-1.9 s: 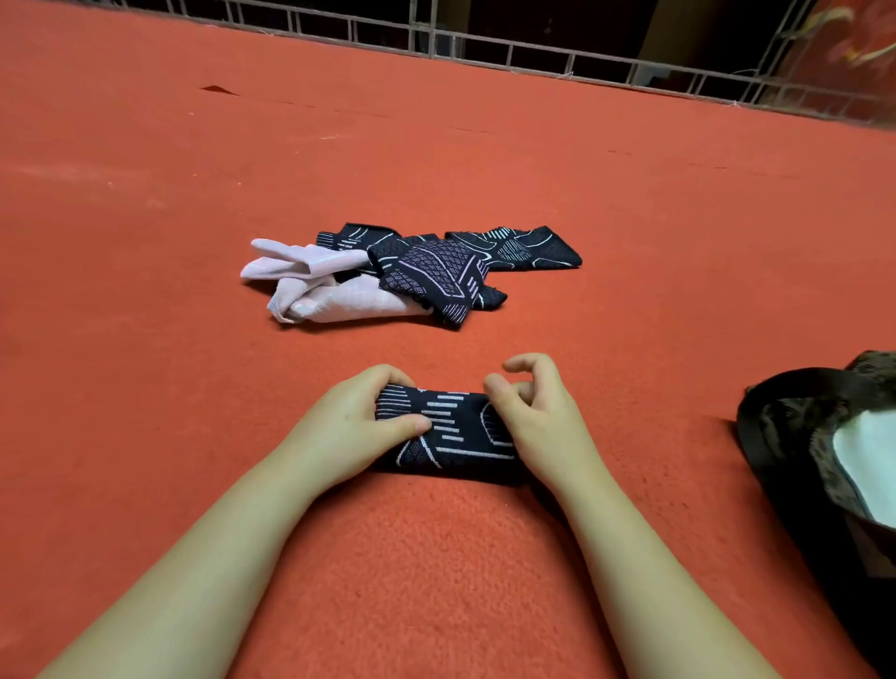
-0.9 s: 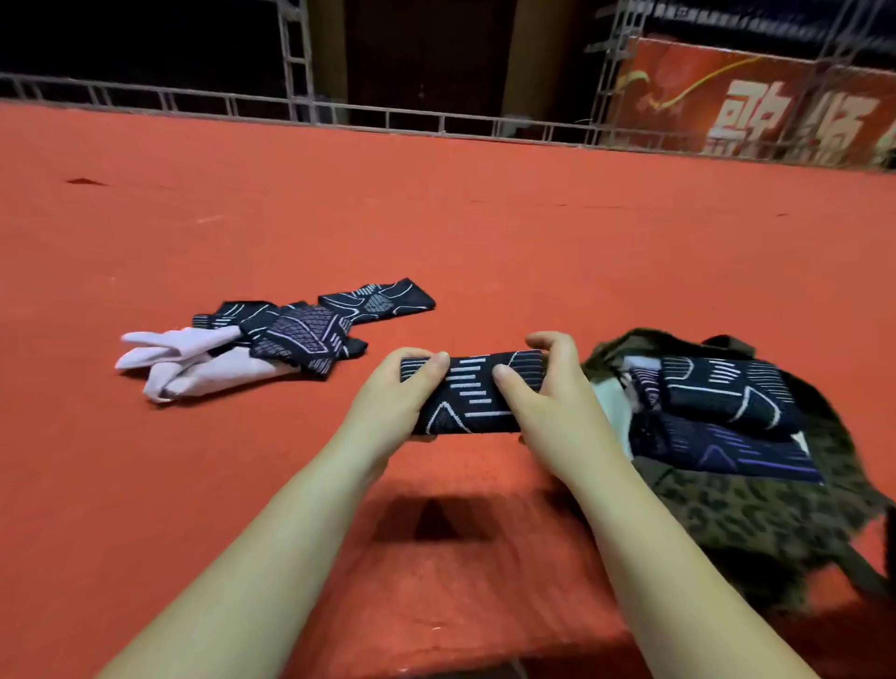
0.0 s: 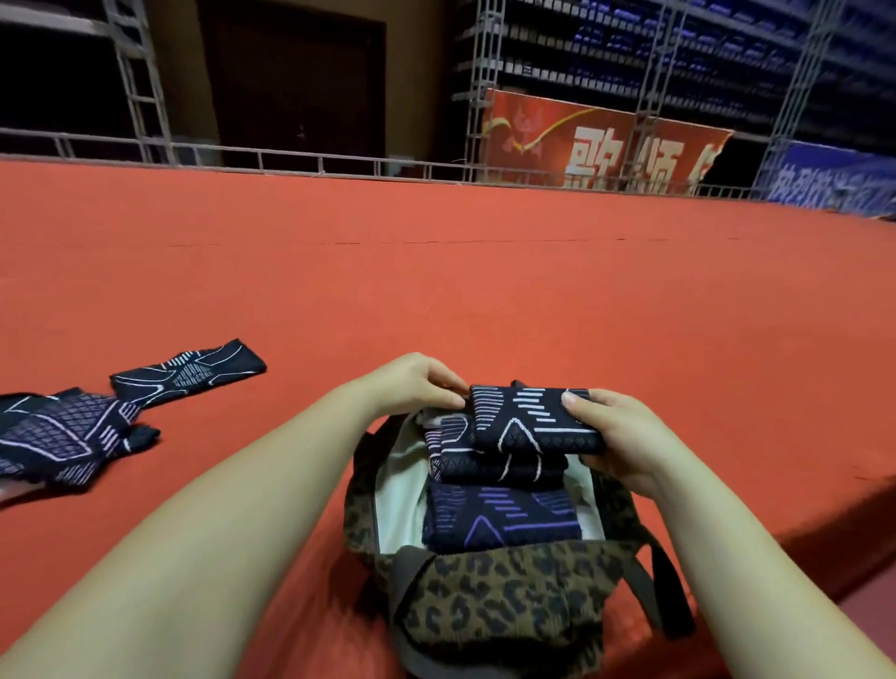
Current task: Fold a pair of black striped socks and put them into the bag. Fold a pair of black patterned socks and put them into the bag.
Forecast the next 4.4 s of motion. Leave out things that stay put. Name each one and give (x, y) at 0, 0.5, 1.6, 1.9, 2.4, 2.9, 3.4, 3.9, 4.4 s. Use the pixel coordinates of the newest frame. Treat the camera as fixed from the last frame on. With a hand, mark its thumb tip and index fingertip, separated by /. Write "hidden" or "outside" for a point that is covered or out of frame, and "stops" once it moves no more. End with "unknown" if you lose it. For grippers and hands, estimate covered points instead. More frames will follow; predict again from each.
black sock with white stripes: (532, 419) (470, 384) (460, 411) (449, 404) (437, 406) hidden hidden hidden hidden
black sock with purple lattice pattern: (63, 434) (63, 434) (63, 434) (63, 434) (63, 434) (63, 434) (60, 475) (128, 515) (63, 357)
leopard print bag: (501, 539) (498, 511) (491, 503) (361, 502) stops
left hand: (461, 403)/(469, 396) (461, 329)/(455, 340) (453, 311)/(445, 324) (393, 349)/(406, 369) (111, 469)/(128, 479) (25, 501)/(37, 514) outside (43, 488)/(22, 472) outside
right hand: (556, 397)/(547, 406) (494, 358)/(495, 374) (434, 409)/(423, 397) (443, 389)/(463, 405) (170, 443)/(202, 461) (110, 427)/(132, 427) (89, 435)/(99, 442) (129, 469)/(127, 476) (36, 282)/(17, 290)

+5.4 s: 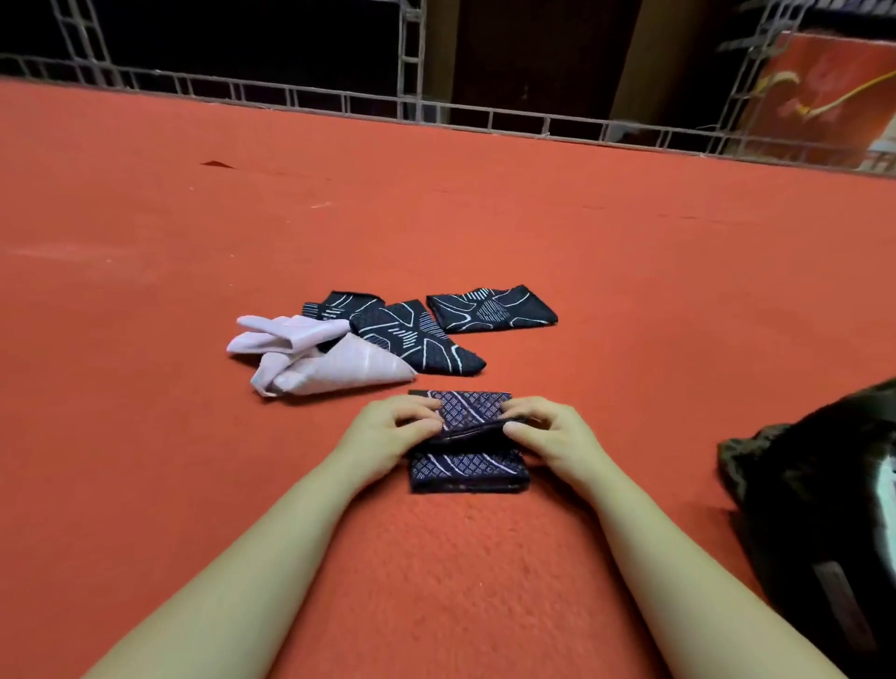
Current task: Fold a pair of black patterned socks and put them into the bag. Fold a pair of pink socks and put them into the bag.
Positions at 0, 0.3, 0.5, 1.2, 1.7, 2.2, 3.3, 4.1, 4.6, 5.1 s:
black sock with purple lattice pattern: (468, 441) (459, 441) (463, 443) (472, 439) (472, 461) (476, 463) outside outside outside hidden
leopard print bag: (822, 518) (822, 518) (822, 518) (822, 518) (822, 518) (822, 518) (822, 518) outside outside (729, 515)
left hand: (437, 425)/(445, 427) (422, 412)/(420, 397) (444, 420)/(417, 383) (451, 403)/(448, 386) (447, 443)/(456, 449) (456, 472)/(441, 451) outside outside outside (775, 389)/(752, 408)
right hand: (503, 428)/(497, 421) (509, 467)/(504, 460) (507, 479)/(510, 478) (505, 409)/(505, 402) (513, 466)/(509, 458) (506, 477)/(518, 461) outside outside outside outside

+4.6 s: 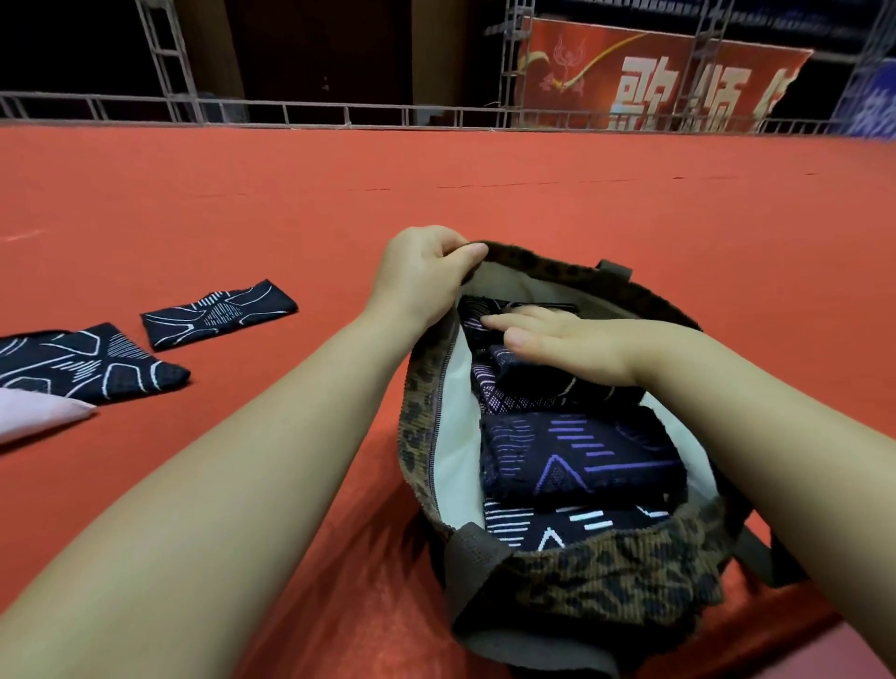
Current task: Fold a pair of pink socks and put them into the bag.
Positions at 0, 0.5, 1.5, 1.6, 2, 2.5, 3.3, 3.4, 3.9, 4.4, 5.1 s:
pink sock: (31, 413) (31, 413) (54, 417) (61, 411) (175, 359) (219, 404) (267, 465) (263, 460) (224, 485) (225, 430) (207, 439)
leopard print bag: (574, 455) (485, 422) stops
left hand: (479, 242)/(474, 266) (357, 324)/(358, 346) outside outside outside (49, 446)/(28, 420) (50, 540)/(85, 507) (41, 508)/(61, 495) (4, 446)/(20, 467) outside outside
right hand: (498, 335)/(477, 318) (423, 267)/(444, 292) (32, 406)/(51, 392) (17, 424)/(33, 418) (35, 333)/(44, 336) (113, 345)/(107, 344) (225, 404)/(229, 414) (233, 410)/(239, 420) (28, 487)/(64, 505) (144, 404)/(149, 438) (85, 429)/(132, 406)

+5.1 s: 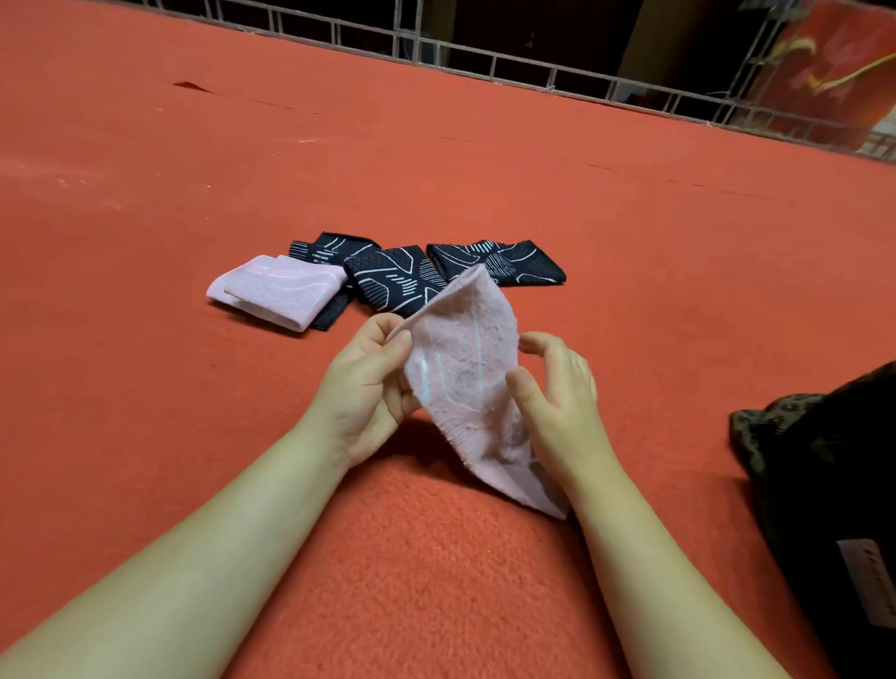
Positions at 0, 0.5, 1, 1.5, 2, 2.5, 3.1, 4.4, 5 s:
pink sock: (473, 385) (467, 446) (474, 443) (492, 340) (494, 487) (495, 492) (521, 506) outside outside
leopard print bag: (829, 504) (829, 504) (829, 504) (829, 504) (829, 504) (829, 504) (829, 504) outside outside
left hand: (412, 334)/(405, 333) (431, 381)/(420, 339) (458, 403)/(408, 304) (460, 355)/(466, 260) (456, 533)/(470, 496) (462, 455)/(447, 459) (506, 479)/(479, 481) outside outside
right hand: (511, 370)/(507, 351) (498, 396)/(469, 412) (497, 378)/(503, 340) (531, 355)/(539, 331) (531, 535)/(549, 529) (533, 449)/(542, 455) (543, 473)/(567, 497) outside outside

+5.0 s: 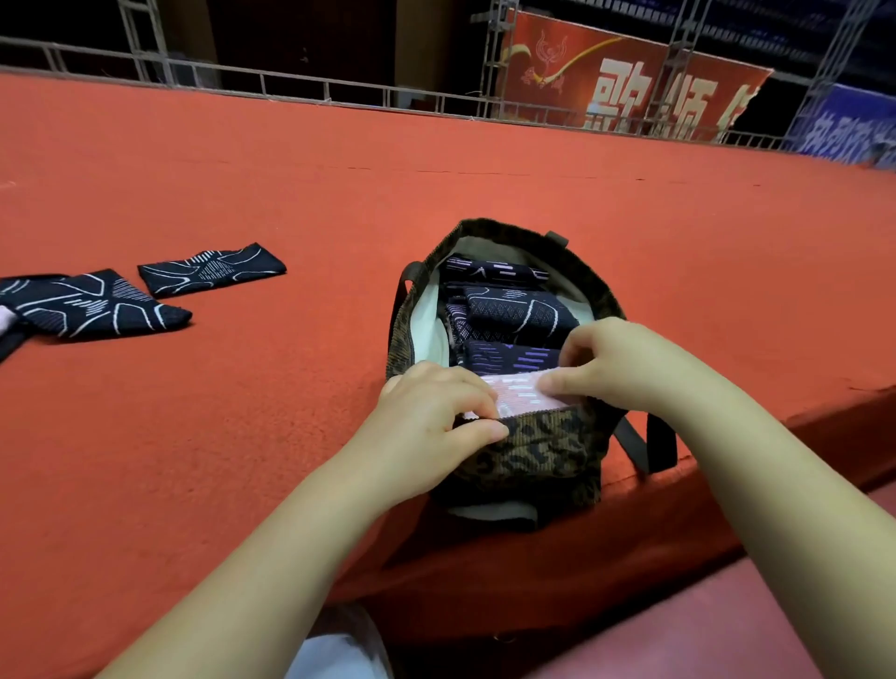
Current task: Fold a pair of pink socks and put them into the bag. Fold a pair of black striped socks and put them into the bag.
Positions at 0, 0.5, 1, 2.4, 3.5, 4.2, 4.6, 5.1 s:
black sock with white stripes: (98, 305) (98, 305) (98, 305) (91, 338) (90, 361) (102, 409) (105, 411) (120, 401)
leopard print bag: (510, 375) (513, 376) (525, 378) stops
left hand: (510, 426)/(502, 435) (502, 431)/(486, 432) (441, 396)/(433, 399) (33, 361)/(16, 341) (13, 370)/(39, 367) (38, 385)/(18, 364) (52, 391)/(85, 396) (40, 424)/(86, 385)
right hand: (538, 382)/(562, 383) (511, 344)/(487, 362) (468, 300)/(470, 362) (112, 348)/(116, 346) (117, 383)/(123, 364) (113, 402)/(124, 379) (154, 426)/(138, 404) (165, 362)/(153, 372)

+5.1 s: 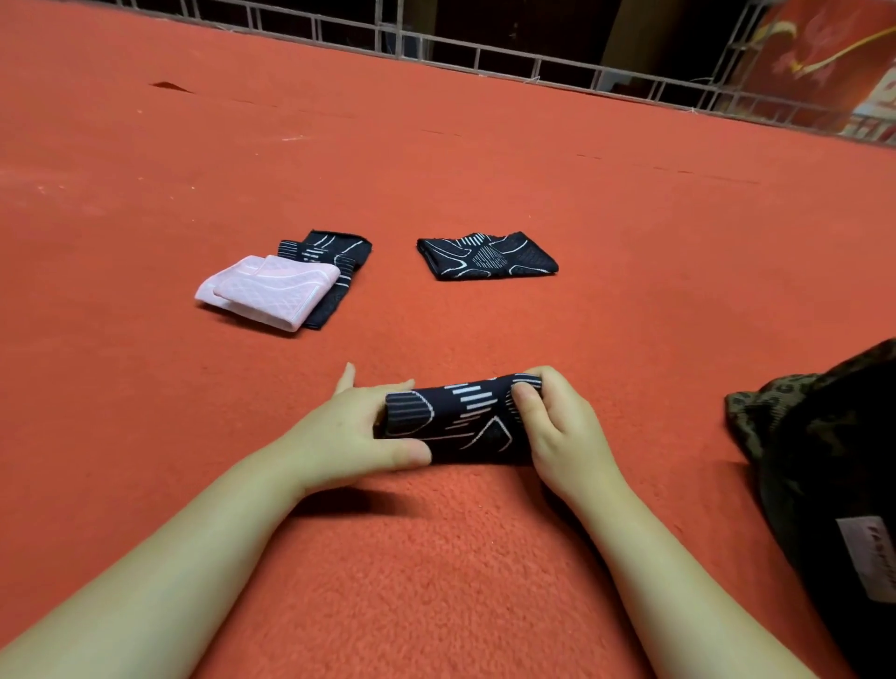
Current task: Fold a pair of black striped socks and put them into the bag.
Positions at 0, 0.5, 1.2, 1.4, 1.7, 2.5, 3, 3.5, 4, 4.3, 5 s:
black sock with white stripes: (462, 419) (458, 440) (714, 453) outside outside outside outside hidden hidden hidden hidden
black sock with white stripes: (487, 256) (487, 256) (487, 256) (487, 256) (487, 256) (487, 256) (487, 256) (487, 256) (489, 255) (459, 290) (486, 410)
left hand: (427, 447)/(446, 397) (430, 412)/(405, 402) (659, 404)/(626, 392) outside outside outside (519, 422)/(500, 388) (413, 357)/(406, 359) (409, 361)/(402, 364) (419, 350)/(389, 321) (451, 395)/(446, 357)
right hand: (513, 384)/(506, 397) (502, 399)/(512, 407) (780, 409)/(835, 332) outside outside outside (685, 351)/(693, 302) (466, 317)/(481, 305) (446, 266)/(451, 274) (469, 311)/(469, 322) (567, 349)/(555, 357)

